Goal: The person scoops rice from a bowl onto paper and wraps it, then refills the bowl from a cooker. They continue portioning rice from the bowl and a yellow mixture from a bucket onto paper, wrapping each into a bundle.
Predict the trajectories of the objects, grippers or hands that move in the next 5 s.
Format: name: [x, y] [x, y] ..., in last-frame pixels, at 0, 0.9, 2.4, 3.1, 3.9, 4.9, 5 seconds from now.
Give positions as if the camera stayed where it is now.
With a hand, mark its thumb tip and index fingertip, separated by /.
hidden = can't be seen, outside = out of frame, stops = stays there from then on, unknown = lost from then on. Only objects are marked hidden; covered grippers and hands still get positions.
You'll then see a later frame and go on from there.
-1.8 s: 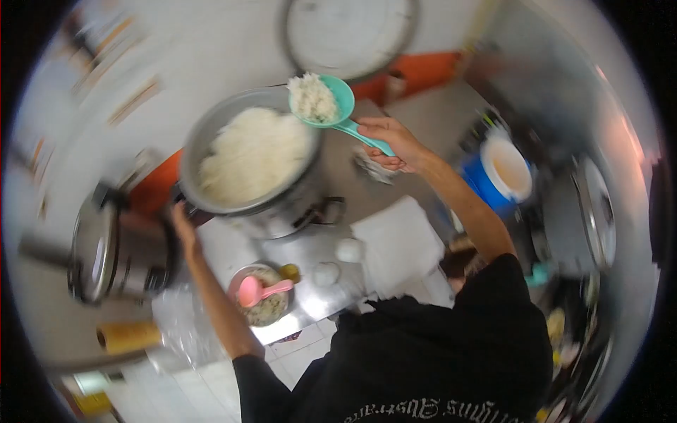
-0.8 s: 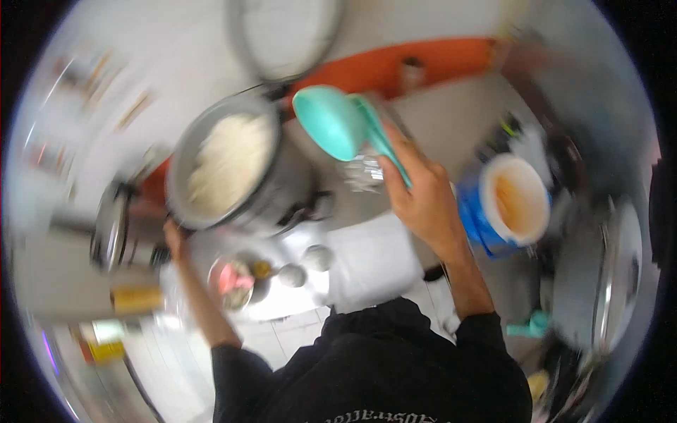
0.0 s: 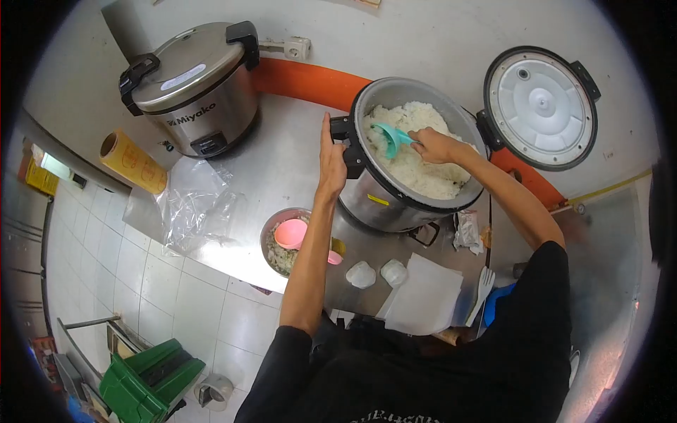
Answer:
teal rice scoop: [391, 136] [546, 190] [590, 164] [525, 37] [428, 103] stops
large rice cooker lid: [541, 107] [541, 107] [538, 106] [476, 82] [427, 129] stops
left hand: [342, 145]/[328, 117] [335, 143]/[330, 116] [306, 340]/[310, 340] [312, 363]/[313, 362] [420, 330]/[431, 317] [532, 298]/[536, 284] [535, 297]/[537, 283]
right hand: [412, 148]/[410, 144] [545, 222]/[535, 216] [570, 153]/[566, 145] [483, 96]/[482, 69] [504, 197]/[506, 185] [510, 312]/[505, 313] [514, 311]/[510, 313]

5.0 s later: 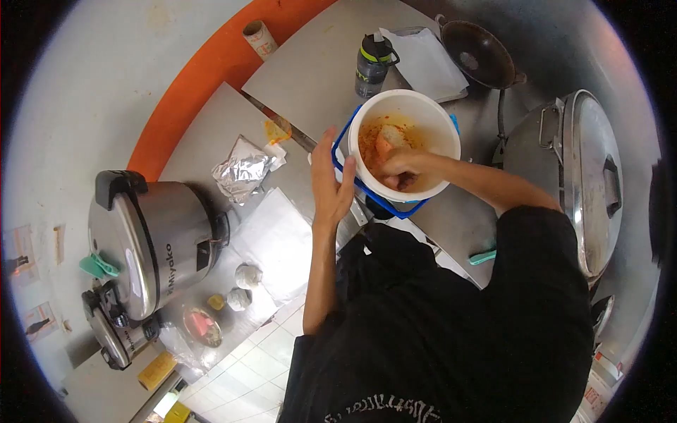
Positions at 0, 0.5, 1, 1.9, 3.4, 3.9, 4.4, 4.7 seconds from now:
blue and white bucket: [401, 148] [406, 148] [408, 145] [407, 144] [398, 125] [403, 129] [406, 140] [405, 139]
pink scoop with orange-stained bowl: [385, 148] [399, 159] [385, 143] [382, 135] [387, 143] [395, 122] [400, 138] [378, 152]
left hand: [348, 158]/[333, 134] [361, 150]/[346, 123] [361, 151]/[348, 124] [368, 154]/[350, 127] [372, 145]/[338, 116] [371, 147]/[346, 110] [370, 156]/[353, 115] [370, 152]/[352, 114]
right hand: [385, 165]/[388, 168] [429, 160]/[433, 154] [392, 155]/[392, 146] [399, 143]/[396, 136] [398, 139]/[400, 134] [407, 143]/[400, 129] [409, 154]/[410, 149] [393, 162]/[394, 158]

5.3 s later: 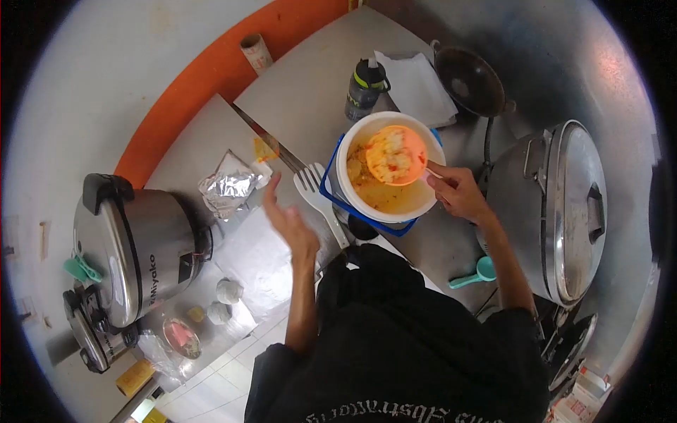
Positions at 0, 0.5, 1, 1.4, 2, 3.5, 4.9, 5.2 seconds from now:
pink scoop with orange-stained bowl: [398, 157] [390, 157] [367, 181] [406, 152] [297, 242] [400, 167] stops
white paper rice wrapper: [257, 259] [257, 259] [257, 259] [257, 259] [257, 259] [261, 268] [264, 271] [262, 278]
left hand: [292, 207]/[279, 175] [340, 226]/[319, 200] [374, 205]/[340, 176] [280, 269]/[273, 251] [288, 314]/[270, 299] [255, 301]/[252, 298] [267, 285]/[261, 278] [253, 284]/[240, 274]
right hand: [428, 178]/[420, 163] [423, 170]/[416, 159] [397, 183]/[384, 177] [434, 187]/[427, 166] [313, 287]/[300, 275] [286, 284]/[279, 273] [257, 247]/[250, 243] [266, 269]/[260, 268]

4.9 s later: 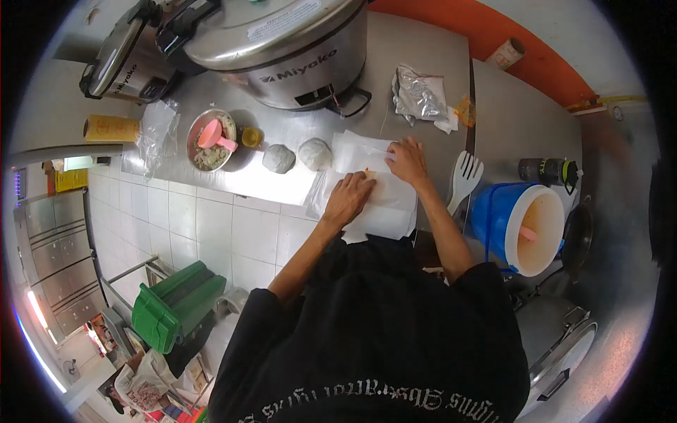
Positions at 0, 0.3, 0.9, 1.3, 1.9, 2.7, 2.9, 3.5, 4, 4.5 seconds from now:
pink scoop with orange-stained bowl: [527, 233] [527, 233] [527, 233] [527, 233] [527, 233] [527, 233] [520, 231] [518, 210] [498, 215] [528, 217]
white paper rice wrapper: [372, 178] [374, 181] [366, 189] [370, 183] [374, 191] [288, 130] stops
left hand: [369, 191]/[373, 181] [365, 179]/[371, 160] [337, 202]/[344, 192] [348, 181]/[353, 173] [371, 207]/[375, 178] [290, 133]/[276, 115] [303, 131]/[293, 120] [530, 224]/[535, 191] [527, 221]/[536, 191] [534, 219]/[528, 177]
right hand: [391, 157]/[390, 148] [387, 181]/[384, 175] [394, 209]/[391, 203] [394, 185]/[397, 182] [382, 202]/[386, 188] [472, 218]/[472, 212] [538, 233]/[540, 233] [536, 236]/[542, 217] [513, 230]/[509, 228] [545, 257]/[540, 247]

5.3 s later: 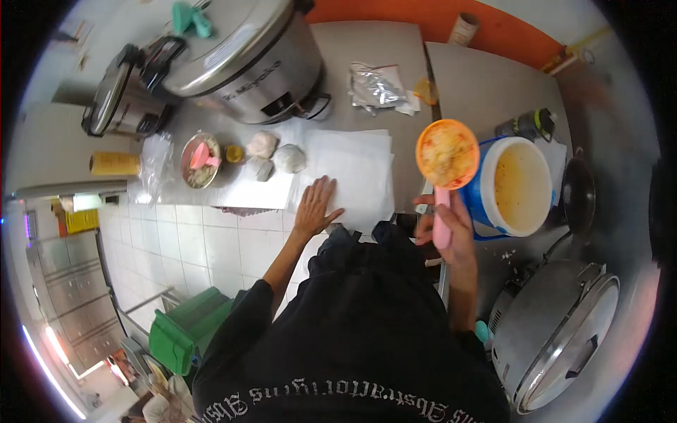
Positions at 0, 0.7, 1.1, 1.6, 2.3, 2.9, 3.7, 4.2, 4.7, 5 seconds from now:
pink scoop with orange-stained bowl: [446, 159] [349, 161] [520, 163] [506, 166] stops
white paper rice wrapper: [347, 177] [347, 177] [347, 177] [352, 161] [354, 177] [353, 170] [354, 183] [354, 181] [355, 183] [358, 177]
left hand: [345, 210]/[333, 179] [327, 209]/[326, 193] [320, 205]/[324, 195] [320, 172]/[320, 167] [317, 185]/[317, 182] [354, 188]/[355, 173] [321, 188]/[328, 179] [326, 184]/[326, 178] [339, 193]/[340, 168] [350, 195]/[347, 164]
right hand: [443, 199]/[435, 179] [362, 183]/[359, 162] [495, 209]/[509, 199] [374, 182]/[379, 155] [382, 188]/[382, 181] [369, 154]/[367, 136] [380, 190]/[375, 183] [379, 184]/[378, 175] [369, 192]/[369, 185] [362, 178]/[368, 168]

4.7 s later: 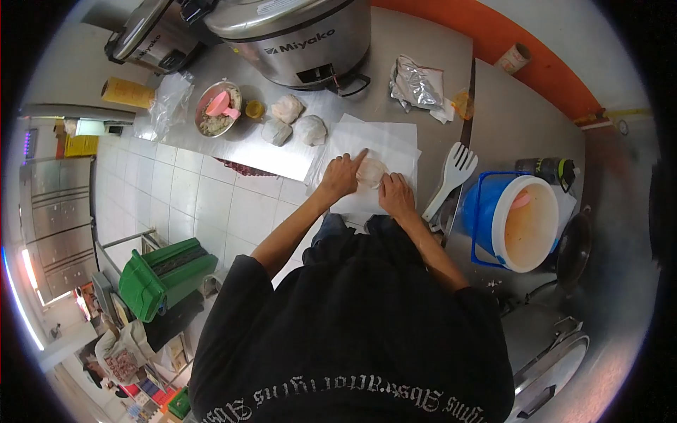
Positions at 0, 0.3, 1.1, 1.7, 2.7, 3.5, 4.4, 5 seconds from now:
pink scoop with orange-stained bowl: [520, 201] [520, 201] [502, 217] [491, 226] [486, 224] [492, 226] [553, 229] [437, 172]
white paper rice wrapper: [370, 172] [376, 168] [285, 152] stops
left hand: [353, 178]/[361, 154] [365, 183]/[370, 152] [286, 153]/[272, 142] [522, 202]/[530, 172] [522, 207]/[529, 178] [519, 203]/[529, 180] [364, 187]/[372, 169] [350, 180]/[354, 157]
right hand: [383, 185]/[385, 178] [382, 170]/[389, 162] [499, 201]/[489, 200] [505, 233]/[507, 226] [497, 235]/[496, 231] [505, 240]/[504, 235] [533, 253]/[528, 242] [422, 205]/[424, 185]

